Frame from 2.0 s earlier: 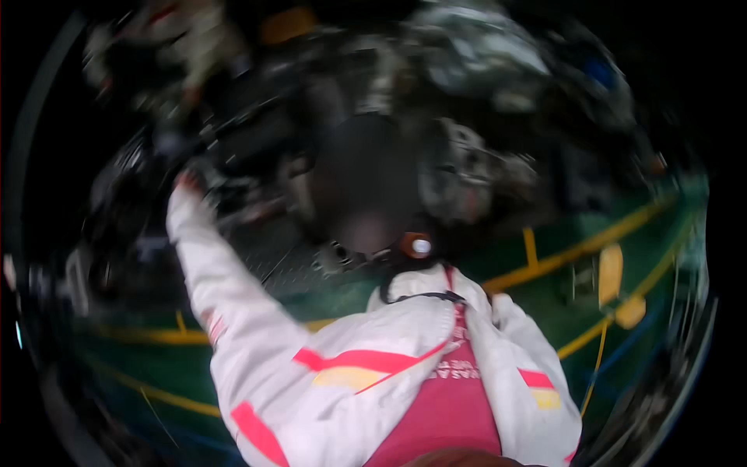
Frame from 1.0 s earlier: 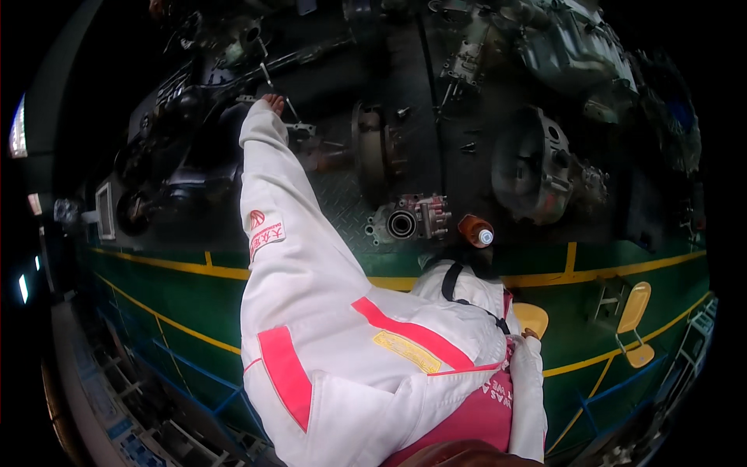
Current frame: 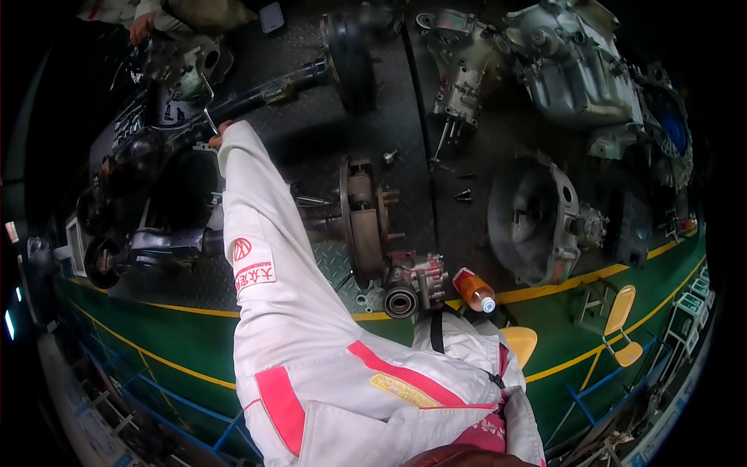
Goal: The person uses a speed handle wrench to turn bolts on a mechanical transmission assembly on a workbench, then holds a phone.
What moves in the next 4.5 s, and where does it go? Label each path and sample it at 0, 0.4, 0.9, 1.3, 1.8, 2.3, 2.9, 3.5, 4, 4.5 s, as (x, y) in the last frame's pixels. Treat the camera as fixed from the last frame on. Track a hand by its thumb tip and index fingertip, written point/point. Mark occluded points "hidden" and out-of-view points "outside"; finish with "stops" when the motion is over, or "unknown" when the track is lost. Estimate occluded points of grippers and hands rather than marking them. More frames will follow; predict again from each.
chrome speed handle wrench: (215, 126) (252, 116) (223, 197) (625, 336) (612, 324) (634, 330) (637, 286) (658, 240) (657, 290) (656, 270)
left hand: (229, 120)/(218, 132) (255, 105)/(250, 99) (302, 173)/(308, 184) (604, 367)/(612, 373) (583, 339)/(591, 331) (558, 337)/(554, 328) (559, 272)/(558, 258) (552, 254)/(537, 231) (550, 247)/(533, 230) (553, 251)/(539, 235)
right hand: (505, 368)/(505, 368) (512, 351)/(511, 351) (533, 312)/(532, 309) (654, 340)/(643, 304) (645, 325)/(632, 314) (664, 310)/(647, 302) (683, 244)/(675, 239) (693, 249)/(684, 267) (678, 294)/(672, 307) (696, 261)/(691, 277)

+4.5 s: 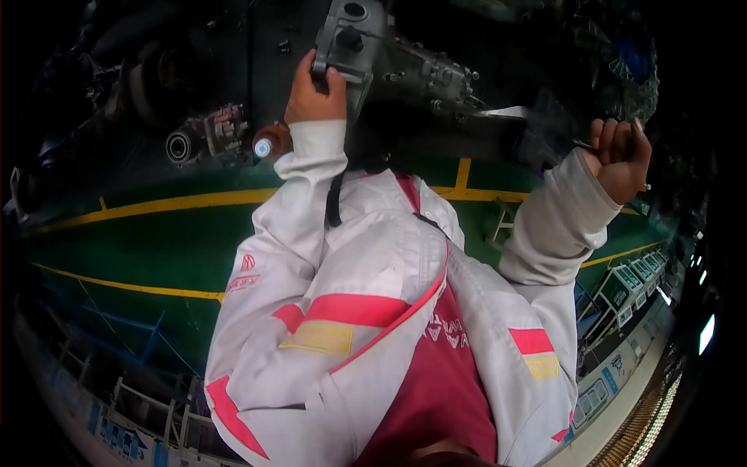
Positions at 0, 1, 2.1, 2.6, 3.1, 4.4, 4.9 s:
chrome speed handle wrench: (543, 121) (525, 168) (549, 97) (533, 85) (530, 127) (520, 185) (533, 125)
left hand: (334, 69)/(314, 52) (427, 121)/(442, 96) (488, 90)/(478, 48) (346, 59)/(321, 46) (339, 62)/(318, 47) (346, 70)/(319, 50) (353, 65)/(323, 45)
right hand: (641, 134)/(628, 163) (638, 154)/(613, 167) (656, 161)/(635, 157) (649, 87)/(639, 109) (631, 118)/(622, 139) (628, 131)/(625, 112) (632, 122)/(598, 110)

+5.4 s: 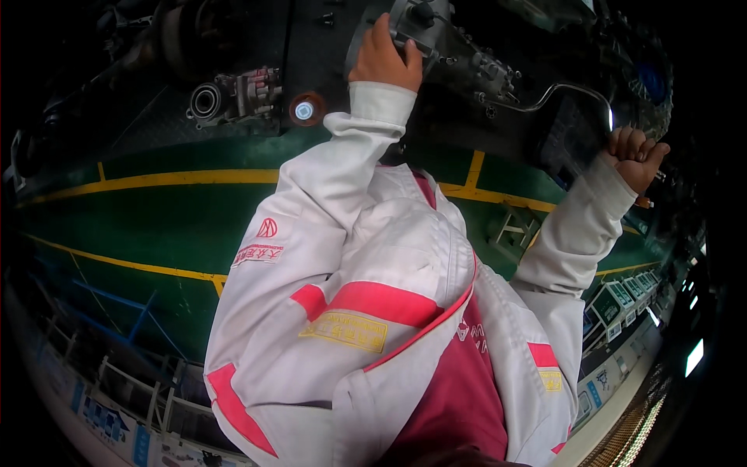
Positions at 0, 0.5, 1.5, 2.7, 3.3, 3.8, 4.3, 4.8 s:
chrome speed handle wrench: (575, 88) (566, 112) (578, 106) (552, 113) (556, 120) (572, 111) (567, 91) (568, 93)
right hand: (666, 152)/(639, 159) (654, 116)/(646, 138) (649, 113)/(640, 127) (636, 136)/(613, 130) (660, 181)/(625, 194) (665, 168)/(627, 163) (671, 163)/(629, 158) (671, 161)/(628, 149)

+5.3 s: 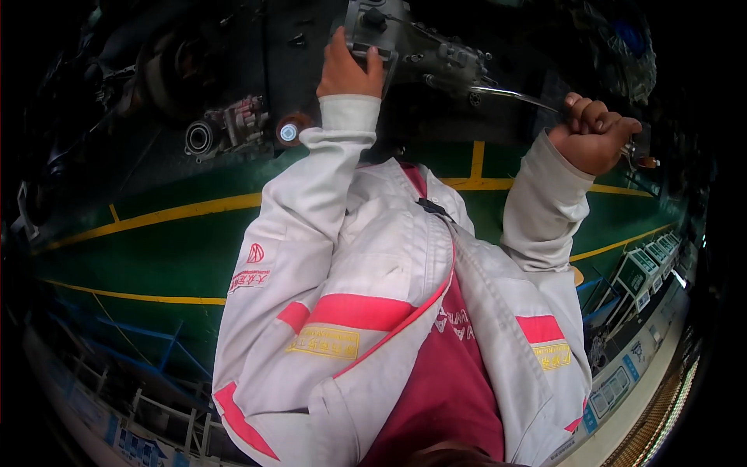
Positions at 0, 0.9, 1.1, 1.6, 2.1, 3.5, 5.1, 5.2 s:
chrome speed handle wrench: (537, 103) (481, 161) (473, 150) (501, 62) (524, 109) (514, 115) (556, 108) (552, 83)
right hand: (641, 137)/(598, 132) (558, 141)/(532, 137) (577, 147)/(536, 135) (588, 100)/(574, 112) (630, 136)/(605, 143) (519, 64)/(527, 75) (558, 89)/(559, 90) (564, 68)/(562, 72)

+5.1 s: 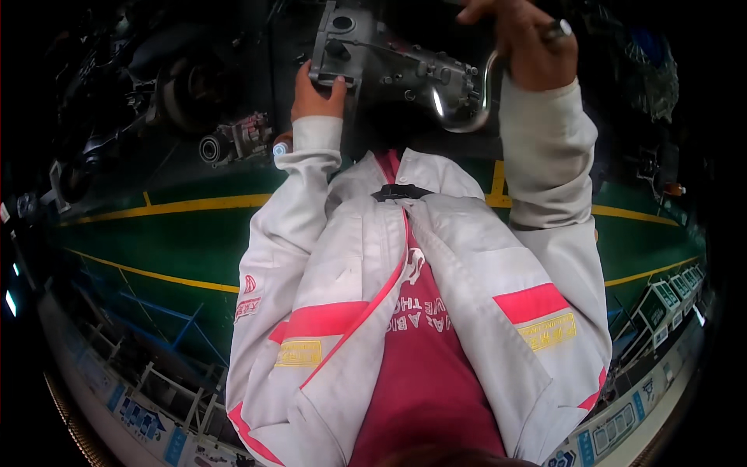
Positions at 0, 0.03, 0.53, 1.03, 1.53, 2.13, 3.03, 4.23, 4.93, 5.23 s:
chrome speed handle wrench: (467, 126) (470, 97) (473, 102) (416, 42) (421, 132) (460, 153) (464, 38) (512, 129) (508, 150) (499, 151)
left hand: (339, 80)/(307, 65) (340, 80)/(308, 63) (340, 83)/(307, 67) (341, 82)/(309, 65) (341, 77)/(309, 62) (340, 83)/(309, 66) (343, 83)/(310, 67) (547, 158)/(551, 151) (532, 168)/(538, 152) (522, 167)/(523, 153)
right hand: (465, 104)/(474, 104) (481, 76)/(486, 81) (503, 184)/(519, 172) (441, 106)/(468, 105) (457, 114)/(483, 120) (431, 107)/(460, 103) (486, 53)/(477, 48) (606, 127)/(558, 137) (609, 96)/(564, 116) (605, 100)/(558, 115)

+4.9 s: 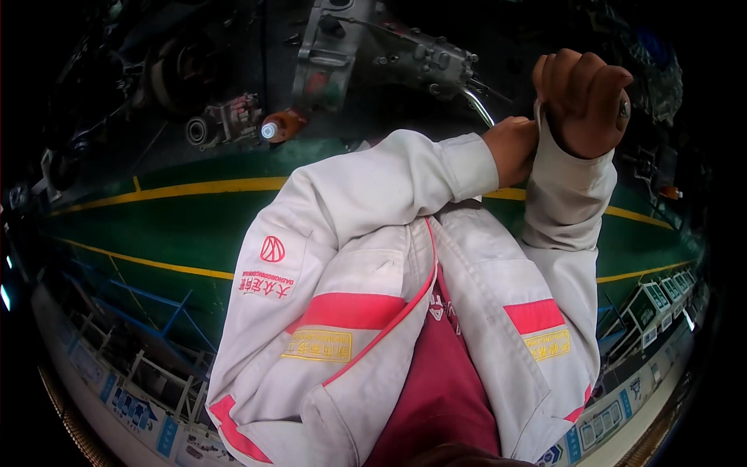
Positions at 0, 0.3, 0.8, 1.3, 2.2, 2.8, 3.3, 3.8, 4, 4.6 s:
chrome speed handle wrench: (514, 138) (504, 138) (481, 94) (519, 121) (453, 72) (506, 134) (557, 120) (572, 150) (562, 147) outside
left hand: (535, 160)/(542, 144) (525, 158)/(526, 144) (515, 98)/(510, 93) (516, 124)/(511, 117) (453, 60)/(444, 67) (518, 139)/(518, 126) (551, 114)/(553, 109) (560, 142)/(565, 140) (559, 144)/(564, 141) (360, 38)/(334, 20)
right hand: (629, 91)/(579, 107) (625, 94)/(573, 104) (554, 52)/(531, 75) (628, 58)/(607, 89) (530, 74)/(521, 84) (568, 47)/(548, 95) (691, 178)/(652, 163) (699, 203)/(662, 184) (696, 180)/(658, 169) unknown

